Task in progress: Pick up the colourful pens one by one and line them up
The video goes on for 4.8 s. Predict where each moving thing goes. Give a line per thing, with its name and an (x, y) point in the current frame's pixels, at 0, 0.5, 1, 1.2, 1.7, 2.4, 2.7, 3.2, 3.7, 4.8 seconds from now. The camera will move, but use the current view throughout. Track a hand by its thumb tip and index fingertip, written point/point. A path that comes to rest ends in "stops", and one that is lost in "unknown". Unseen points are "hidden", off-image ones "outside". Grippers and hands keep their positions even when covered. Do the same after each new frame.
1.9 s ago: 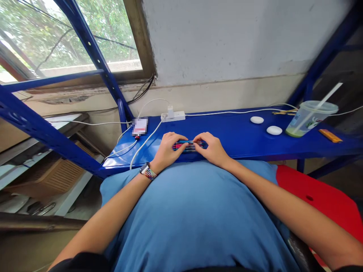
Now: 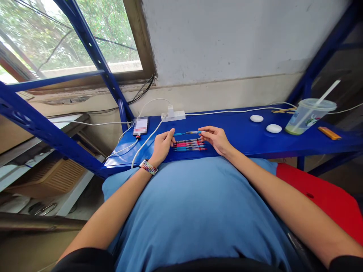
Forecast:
left hand: (175, 129)/(175, 143) (174, 133)/(174, 130) (173, 129)/(173, 136) (173, 129)/(173, 137) (181, 134)/(179, 138) (181, 136)/(181, 130) stops
right hand: (200, 133)/(200, 130) (207, 127)/(208, 129) (208, 123)/(211, 128) (209, 123)/(211, 128) (202, 128)/(202, 131) (201, 128)/(202, 130) (201, 128)/(202, 130) (203, 128)/(202, 127) (206, 129)/(202, 126) (209, 127)/(206, 124)

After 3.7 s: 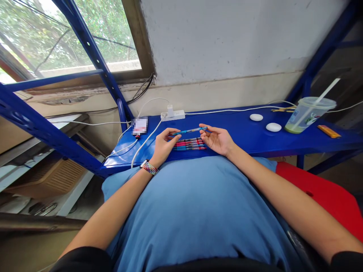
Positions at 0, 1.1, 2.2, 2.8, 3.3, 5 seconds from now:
blue pen: (189, 131) (192, 130) (192, 130) (192, 130) (188, 133) (188, 140)
right hand: (206, 128)/(202, 125) (209, 126)/(205, 123) (208, 128)/(207, 124) (208, 127)/(208, 125) (200, 132)/(197, 132) (197, 134)/(192, 130)

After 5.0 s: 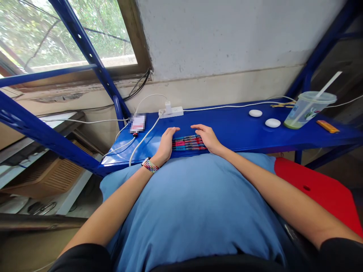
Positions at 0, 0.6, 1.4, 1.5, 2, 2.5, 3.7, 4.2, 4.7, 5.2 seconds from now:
blue pen with red end: (189, 149) (188, 148) (189, 131) (189, 131) (190, 129) stops
right hand: (196, 132)/(190, 128) (191, 151)/(192, 150) (198, 127)/(197, 130) (198, 127)/(198, 129) (200, 128)/(200, 125) (201, 128)/(201, 125) (202, 126)/(203, 125) (201, 123)/(204, 127) (201, 123)/(204, 126) (205, 124)/(200, 123)

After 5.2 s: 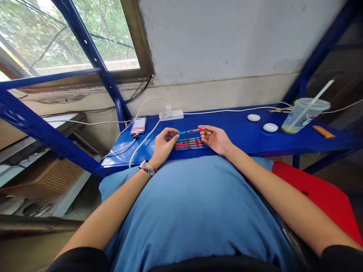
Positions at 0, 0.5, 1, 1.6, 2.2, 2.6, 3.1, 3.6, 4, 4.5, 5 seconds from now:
blue pen with red end: (191, 131) (191, 130) (192, 128) (192, 128) (191, 129) (188, 128) (188, 136) (188, 138) stops
left hand: (179, 136)/(178, 133) (180, 135)/(178, 132) (181, 134)/(179, 132) (180, 133)/(178, 131) (179, 132)/(177, 130) (177, 132)/(175, 129) (175, 137)/(179, 136) (174, 139)/(178, 139) (175, 139)/(178, 139) (176, 132)/(179, 130) (174, 131)/(182, 132)
right hand: (205, 127)/(200, 126) (205, 125)/(194, 125) (208, 122)/(199, 122) (207, 125)/(198, 123) (205, 126)/(197, 124) (202, 125)/(198, 125) (201, 135)/(193, 135) (201, 138)/(192, 138) (200, 139)/(193, 136) (201, 135)/(194, 128) (196, 136)/(188, 130)

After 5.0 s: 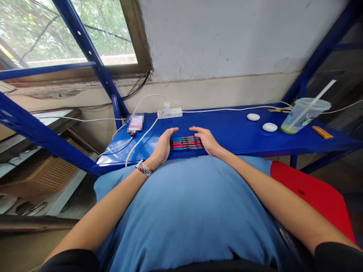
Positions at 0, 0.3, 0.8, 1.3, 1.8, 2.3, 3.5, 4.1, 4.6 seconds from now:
light blue pen: (186, 149) (185, 149) (184, 151) (185, 137) (186, 132) (186, 131) (188, 129) stops
left hand: (172, 129)/(180, 130) (170, 130)/(178, 130) (165, 128)/(173, 130) (180, 135)/(182, 135) (176, 132)/(177, 133) (177, 129)/(177, 135) (177, 132)/(175, 131) (172, 130)/(171, 127) (172, 130)/(170, 128)
right hand: (195, 135)/(187, 129) (194, 136)/(187, 133) (189, 150)/(188, 151) (190, 137)/(191, 138) (197, 129)/(198, 130) (198, 128)/(199, 128) (202, 125)/(203, 125) (206, 122)/(209, 123) (209, 124)/(211, 123)

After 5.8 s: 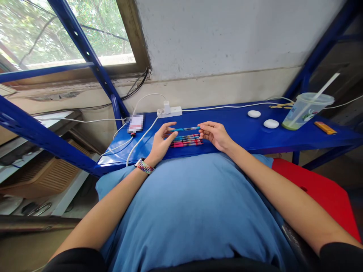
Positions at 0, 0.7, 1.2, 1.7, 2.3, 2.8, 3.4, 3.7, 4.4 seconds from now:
right hand: (199, 126)/(200, 126) (205, 123)/(196, 121) (205, 124)/(200, 119) (206, 125)/(202, 119) stops

